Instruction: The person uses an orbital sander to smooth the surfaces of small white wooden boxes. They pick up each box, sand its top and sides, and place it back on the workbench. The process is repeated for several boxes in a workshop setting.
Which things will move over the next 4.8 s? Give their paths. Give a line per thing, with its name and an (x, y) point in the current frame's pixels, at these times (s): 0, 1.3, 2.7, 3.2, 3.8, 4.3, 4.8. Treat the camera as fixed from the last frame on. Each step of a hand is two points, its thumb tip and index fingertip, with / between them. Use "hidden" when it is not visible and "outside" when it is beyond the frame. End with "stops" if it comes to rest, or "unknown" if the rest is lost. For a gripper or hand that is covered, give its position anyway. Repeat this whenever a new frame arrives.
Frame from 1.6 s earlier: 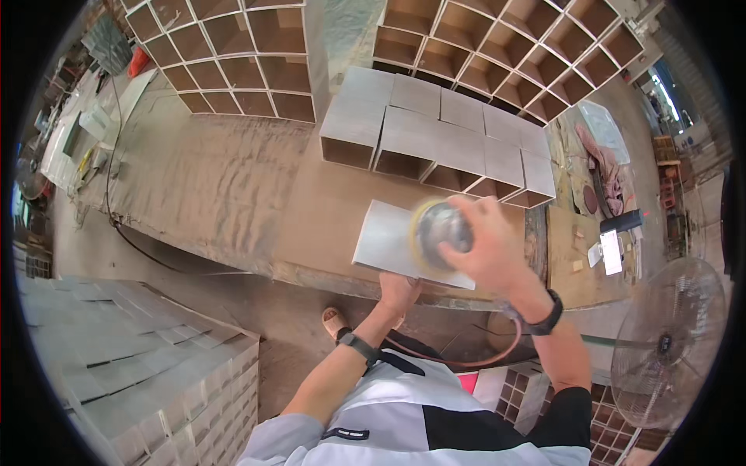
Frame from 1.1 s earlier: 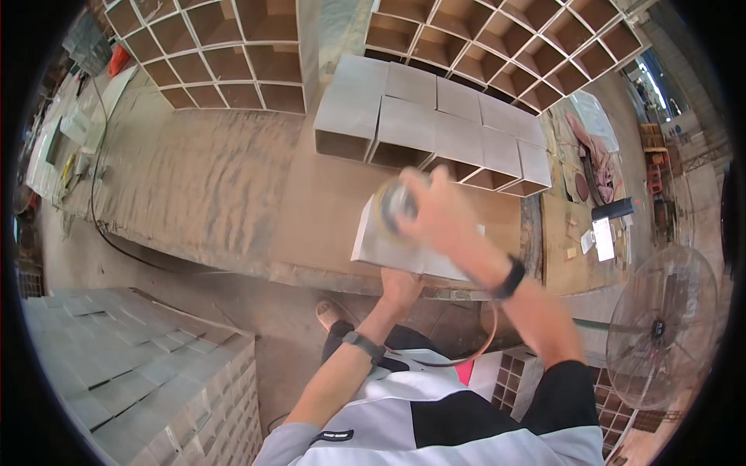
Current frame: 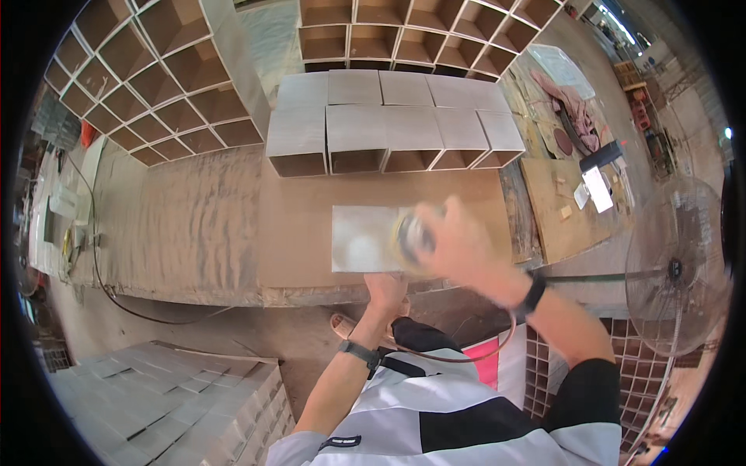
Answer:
orbital sander: (415, 238) (547, 231) (365, 238) (446, 221) (452, 228) (527, 211) (539, 242)
small white wooden box: (361, 239) (427, 252) (443, 248) (437, 260) (431, 258) (425, 240) (428, 231)
small white wooden box: (420, 242) (360, 215) (370, 210) (382, 220) (375, 220) (356, 216) (347, 215)
left hand: (404, 262)/(402, 244) (378, 243)/(396, 232) (407, 253)/(404, 241) (403, 268)/(400, 254) (400, 262)/(396, 253) (393, 252)/(393, 249) (377, 245)/(362, 226)
right hand: (419, 245)/(423, 212) (574, 229)/(558, 217) (375, 225)/(372, 198) (444, 236)/(449, 212) (456, 234)/(461, 199) (536, 212)/(552, 190) (551, 252)/(541, 241)

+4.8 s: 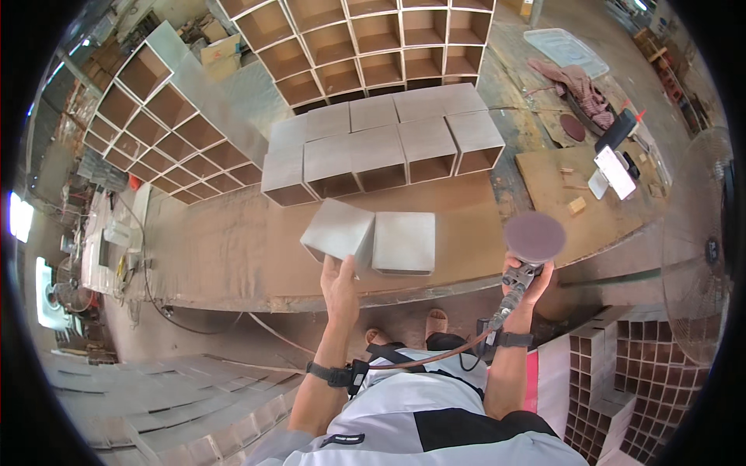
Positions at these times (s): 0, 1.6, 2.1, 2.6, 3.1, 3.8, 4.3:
orbital sander: (534, 242) (531, 224) (522, 207) (528, 210) (518, 206) (420, 182) (345, 251)
small white wooden box: (404, 242) (400, 227) (409, 231) (404, 230) (419, 219) (434, 229) (422, 232)
small white wooden box: (339, 234) (341, 235) (360, 227) (361, 217) (375, 210) (389, 229) (364, 242)
left hand: (351, 258)/(343, 242) (437, 264)/(432, 265) (371, 257)/(354, 250) (366, 228)/(373, 218) (402, 244)/(393, 236) (420, 259)/(417, 260) (405, 258)/(391, 238)
right hand: (549, 252)/(537, 241) (548, 237)/(533, 227) (511, 217)/(497, 215) (536, 223)/(520, 224) (527, 209)/(518, 202) (426, 173)/(420, 138) (356, 256)/(339, 224)

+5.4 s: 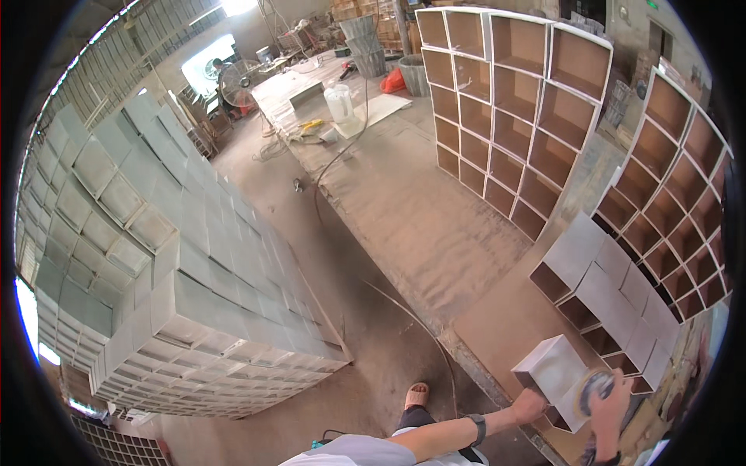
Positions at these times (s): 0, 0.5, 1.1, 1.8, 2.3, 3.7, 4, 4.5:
orbital sander: (598, 390) (556, 404) (601, 452) (612, 421) (556, 372) (584, 397) (582, 395) (615, 411)
small white wooden box: (574, 400) (575, 390) (565, 391) (548, 352) stops
small white wooden box: (547, 366) (534, 359) (529, 348) (548, 397) (549, 414) (543, 408) (541, 404) (547, 397)
left hand: (539, 412)/(539, 407) (543, 398)/(543, 392) (538, 391)/(535, 386) (526, 387)/(520, 385) (544, 389)/(553, 375) (531, 395)/(541, 385) (531, 393)/(541, 383) (532, 388)/(541, 381)
right hand: (571, 416)/(592, 390) (566, 406)/(584, 387) (602, 457)/(614, 455) (609, 428)/(636, 410) (555, 378)/(573, 355) (562, 410)/(581, 392) (583, 399)/(598, 387) (616, 413)/(637, 399)

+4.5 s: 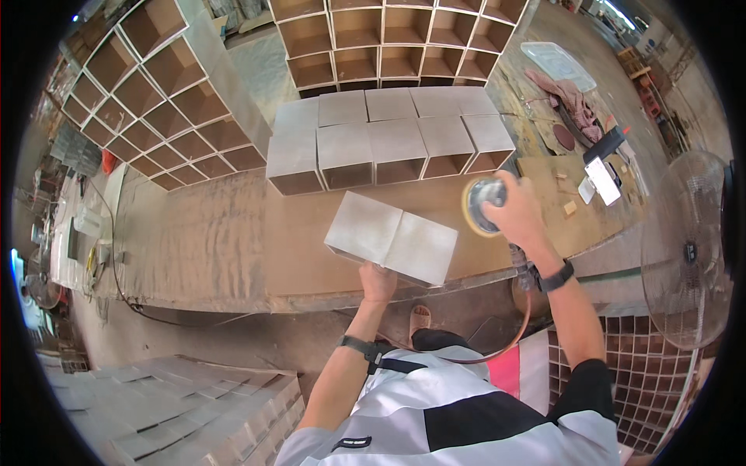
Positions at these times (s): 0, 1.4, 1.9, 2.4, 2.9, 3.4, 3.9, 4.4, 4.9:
orbital sander: (486, 204) (507, 203) (499, 217) (507, 239) (510, 232) (515, 249) (513, 256) (511, 257) (532, 243)
small white wooden box: (362, 228) hidden (91, 225) (58, 213) (156, 244) (201, 196) (203, 187) stops
small white wooden box: (421, 249) (257, 285) (139, 192) (107, 177) (204, 227) (250, 189) (252, 183) (250, 183) (238, 177)
left hand: (392, 261)/(392, 249) (260, 310)/(253, 298) (118, 240)/(121, 231) (79, 224)/(83, 222) (197, 254)/(200, 256) (234, 203)/(234, 212) (238, 203)/(237, 209) (239, 202)/(231, 199) (280, 233)/(275, 222)
right hand: (489, 205)/(498, 176) (523, 214)/(506, 206) (513, 228)/(495, 217) (517, 254)/(501, 241) (521, 246)/(506, 234) (528, 262)/(514, 250) (526, 270)/(513, 256) (523, 273)/(511, 259) (548, 255)/(533, 247)

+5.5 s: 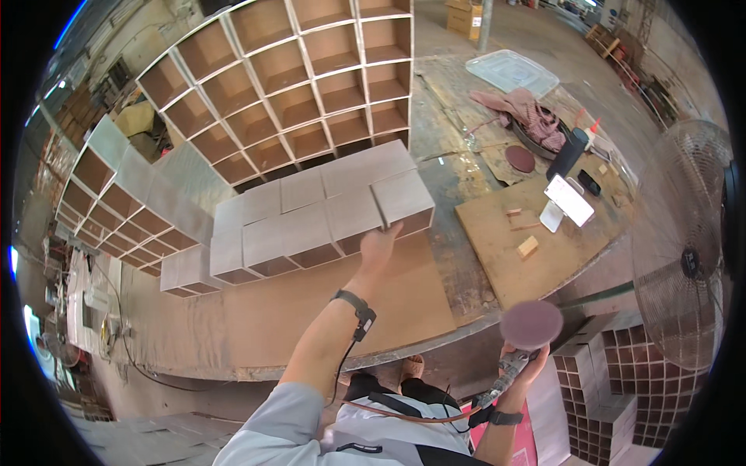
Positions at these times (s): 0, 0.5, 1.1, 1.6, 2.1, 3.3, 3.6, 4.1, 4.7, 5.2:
orbital sander: (530, 327) (527, 309) (365, 287) (313, 303) (294, 342) (364, 342) (365, 338) (471, 305) (454, 301) (318, 304)
small white wooden box: (356, 218) (352, 258) (328, 329) (332, 330) (326, 312) (322, 328) (322, 324) (321, 322) (347, 332) (353, 335)
small white wooden box: (404, 203) (412, 264) (387, 326) (392, 329) (382, 322) (377, 317) (375, 317) (378, 324) (287, 319) (288, 316)
left hand: (399, 222)/(386, 233) (392, 288)/(388, 275) (377, 345)/(373, 324) (392, 348)/(388, 327) (385, 339)/(378, 320) (377, 341)/(370, 321) (372, 340)/(367, 321) (366, 341)/(360, 323) (319, 330)/(333, 318) (343, 334)/(332, 318)
right hand: (549, 338)/(532, 328) (553, 316)/(534, 311) (370, 292)/(374, 253) (317, 309)/(313, 287) (298, 351)/(290, 333) (366, 350)/(361, 328) (370, 349)/(363, 329) (475, 315)/(507, 288) (455, 311)/(475, 276) (324, 310)/(319, 272)

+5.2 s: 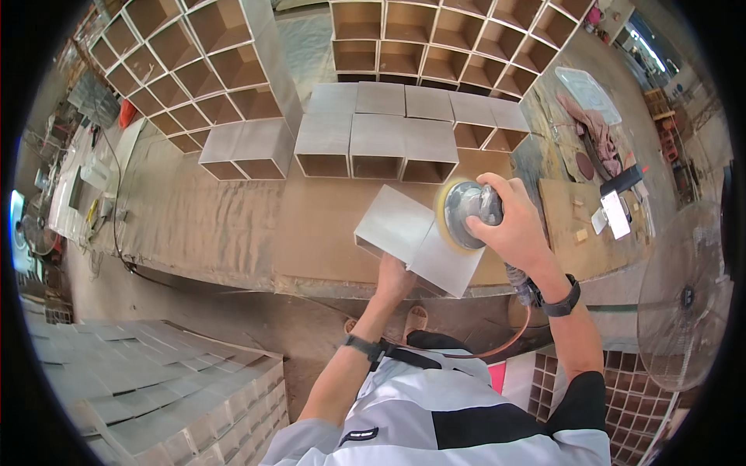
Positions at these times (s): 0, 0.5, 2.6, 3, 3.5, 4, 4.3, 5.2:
orbital sander: (469, 213) (387, 234) (508, 215) (561, 259) (549, 261) (551, 259) stops
small white wooden box: (449, 261) (457, 259) (447, 254) (461, 231) (462, 231) (462, 231) (460, 230) (443, 230)
left hand: (423, 261)/(416, 241) (429, 256)/(418, 233) (412, 256)/(413, 246) (434, 259)/(428, 246) (384, 236)/(372, 222) (404, 269)/(403, 270) (467, 246)/(466, 248) (444, 279)/(422, 266)
right hand: (474, 221)/(482, 181) (392, 242)/(389, 215) (509, 215)/(520, 189) (578, 270)/(568, 262) (561, 275)/(549, 262) (564, 271)/(553, 258) (566, 269)/(553, 257) (572, 265)/(556, 258)

